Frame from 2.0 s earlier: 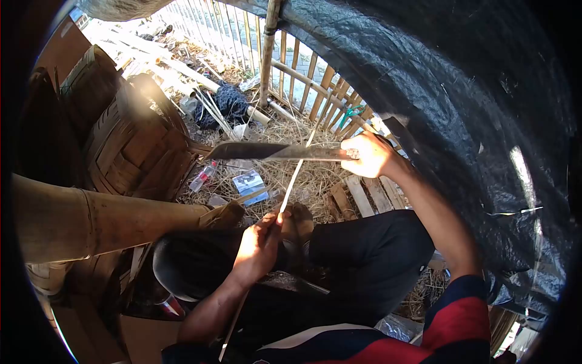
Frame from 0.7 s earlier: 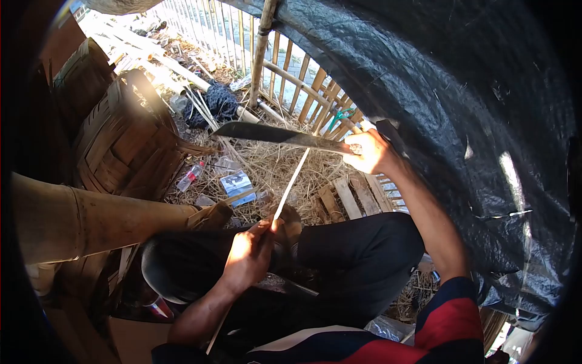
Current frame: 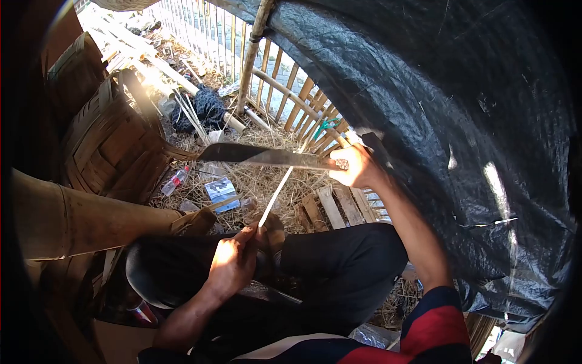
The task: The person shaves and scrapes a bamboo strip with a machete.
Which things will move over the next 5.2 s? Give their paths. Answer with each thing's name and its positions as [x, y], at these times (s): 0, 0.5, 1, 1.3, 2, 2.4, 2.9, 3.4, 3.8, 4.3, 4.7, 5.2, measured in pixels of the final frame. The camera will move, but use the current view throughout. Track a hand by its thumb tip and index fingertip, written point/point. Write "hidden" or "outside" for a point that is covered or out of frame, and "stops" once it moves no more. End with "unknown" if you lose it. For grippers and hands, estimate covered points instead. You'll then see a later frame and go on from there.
machete with curved black handle: [286, 158] [297, 143] [329, 99] [279, 171] [306, 131] [298, 141] [346, 103] [268, 127] [230, 221] [253, 181] [278, 137] [245, 188]
thin bamboo strip: [267, 212] [266, 212] [270, 209] [270, 211] [269, 210] [269, 207] [280, 209] [268, 197] [265, 190] [256, 200] stops
left hand: [259, 240]/[261, 228] [259, 237]/[260, 232] [259, 244]/[261, 232] [259, 237]/[262, 234] [261, 235]/[266, 237] [261, 235]/[266, 234] [269, 234]/[274, 235] [259, 214]/[260, 232] [250, 215]/[262, 231] [247, 213]/[255, 238] [250, 214]/[258, 239] [254, 217]/[256, 241]
right hand: [332, 175]/[334, 162] [333, 167]/[337, 156] [344, 146]/[351, 156] [325, 173]/[327, 160] [341, 160]/[345, 158] [337, 165]/[342, 161] [356, 141]/[359, 152] [318, 168]/[326, 167] [284, 204]/[279, 190] [308, 181]/[311, 166] [324, 168]/[328, 150] [301, 188]/[305, 173]

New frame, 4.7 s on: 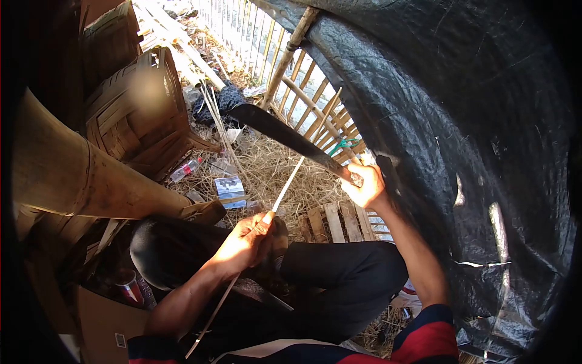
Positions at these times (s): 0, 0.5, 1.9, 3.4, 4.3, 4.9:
machete with curved black handle: [303, 147] [264, 189] [284, 183] [300, 156] [280, 185] [288, 169]
thin bamboo strip: [278, 201] [278, 205] [279, 208] [277, 214] [269, 214] [266, 212]
left hand: [269, 213]/[270, 238] [272, 217]/[268, 240] [270, 219]/[268, 244] [268, 228]/[264, 246] [260, 230]/[259, 246] [256, 234]/[258, 246]
right hand: [341, 184]/[348, 168] [317, 198]/[324, 185] [334, 196]/[336, 183] [344, 189]/[347, 179] [328, 196]/[333, 188] [332, 192]/[334, 183]

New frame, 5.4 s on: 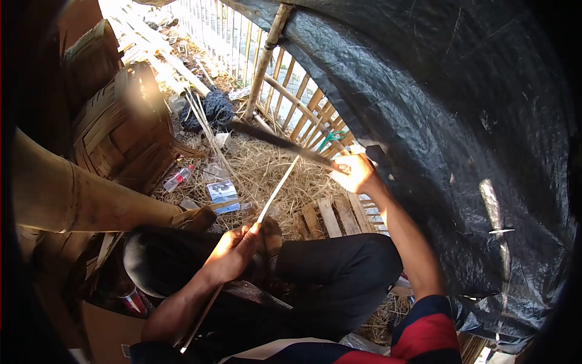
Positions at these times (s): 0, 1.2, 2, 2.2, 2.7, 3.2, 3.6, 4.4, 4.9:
machete with curved black handle: [298, 150] [236, 205] [300, 145] [280, 172] [282, 172] [267, 198] [295, 158] [316, 120] [317, 135]
thin bamboo strip: [266, 210] [262, 203] [264, 206] [268, 207] [268, 205] [276, 210] [271, 208] [280, 207] [283, 210]
left hand: [258, 230]/[259, 245] [257, 217]/[268, 222] [261, 228]/[265, 225] [266, 227]/[271, 224] [264, 224]/[267, 221] [271, 230]/[274, 227] [264, 230]/[268, 228] [273, 224]/[272, 224] [275, 227]/[278, 220]
right hand: [334, 175]/[338, 169] [292, 210]/[291, 196] [336, 178]/[340, 168] [328, 193]/[329, 184] [327, 189]/[328, 174] [320, 203]/[319, 193] [334, 180]/[337, 173] [339, 159]/[324, 159] [340, 158]/[333, 162]

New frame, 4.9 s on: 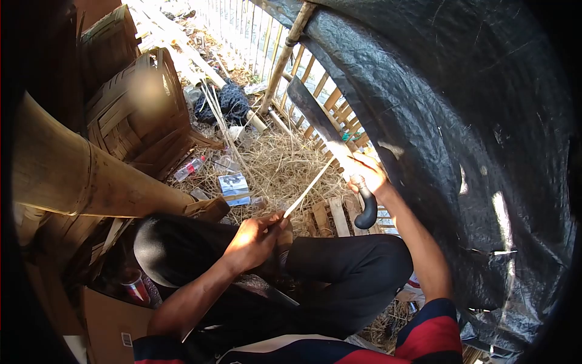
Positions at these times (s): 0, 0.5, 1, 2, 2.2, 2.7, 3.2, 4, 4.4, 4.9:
machete with curved black handle: [331, 136] [334, 132] [335, 129] [336, 124] [318, 138] [319, 132] [290, 155] [333, 127] [362, 116] [339, 127]
thin bamboo strip: [292, 208] [293, 206] [294, 203] [298, 194] [295, 197] [296, 192] [294, 191] [301, 193] [304, 195] [293, 188]
left hand: [282, 225]/[286, 218] [283, 225]/[286, 221] [285, 224]/[290, 220] [292, 216]/[294, 210] [289, 218]/[292, 209] [290, 210]/[294, 206] [293, 203]/[294, 199] [299, 209]/[301, 195] [295, 219]/[300, 211] [287, 207]/[283, 194]
right hand: [352, 161]/[344, 165] [359, 155]/[352, 161] [360, 154]/[352, 158] [352, 150]/[348, 155] [346, 162]/[342, 169] [342, 151]/[340, 163] [323, 174]/[320, 188] [334, 143]/[329, 145] [365, 128]/[357, 133] [353, 145]/[346, 156]

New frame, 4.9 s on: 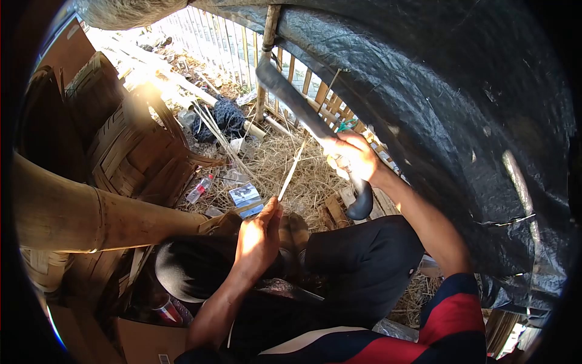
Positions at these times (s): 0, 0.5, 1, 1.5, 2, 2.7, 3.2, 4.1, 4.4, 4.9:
machete with curved black handle: [315, 125] [303, 134] [290, 150] [297, 141] [287, 149] [337, 110] [310, 138] [310, 138] [310, 138] [320, 130]
thin bamboo strip: [282, 193] [278, 193] [277, 193] [279, 192] [275, 193] [294, 197] [280, 193] stops
left hand: [279, 213]/[274, 200] [275, 209]/[273, 198] [274, 210]/[272, 200] [275, 208]/[274, 199] [273, 211]/[274, 203] [287, 222]/[291, 213] [276, 213]/[271, 204] stops
right hand: [332, 140]/[328, 151] [322, 150]/[318, 162] [314, 167]/[311, 175] [316, 153]/[313, 166] [309, 163]/[307, 175] [338, 119]/[330, 124] [324, 148]/[319, 160] [325, 147]/[321, 160] [325, 148]/[323, 160] [331, 139]/[329, 153]

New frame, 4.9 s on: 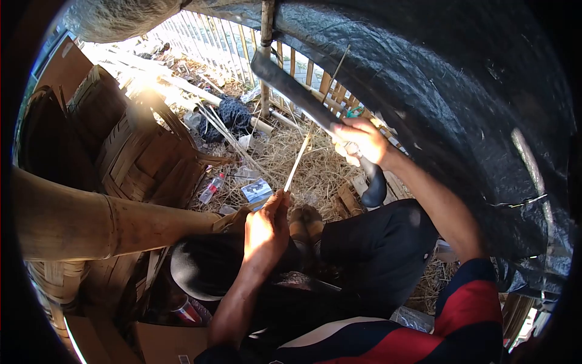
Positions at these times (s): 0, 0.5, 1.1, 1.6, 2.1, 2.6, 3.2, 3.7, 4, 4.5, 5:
machete with curved black handle: [325, 118] [324, 117] [323, 120] [316, 131] [311, 138] [331, 109] [329, 108] [323, 114] [317, 115] [355, 90] [328, 120]
thin bamboo strip: [288, 184] [285, 186] [287, 185] [286, 187] [287, 181] [285, 181] [281, 182] [279, 185] [284, 185] [309, 178] [295, 179]
left hand: [286, 200]/[282, 195] [285, 202]/[281, 201] [286, 202]/[285, 200] [285, 205]/[284, 206] [286, 202]/[283, 201] [285, 201]/[282, 199] [281, 199]/[280, 198] [279, 203]/[278, 202] [282, 202]/[284, 202] [294, 224]/[298, 221] [287, 209]/[284, 201]
right hand: [337, 127]/[336, 141] [336, 127]/[332, 138] [341, 135]/[340, 147] [340, 144]/[339, 154] [338, 150]/[340, 161] [347, 128]/[344, 140] [346, 131]/[344, 145] [341, 133]/[341, 146] [335, 132]/[334, 143] [348, 98]/[345, 104] [340, 131]/[341, 147]

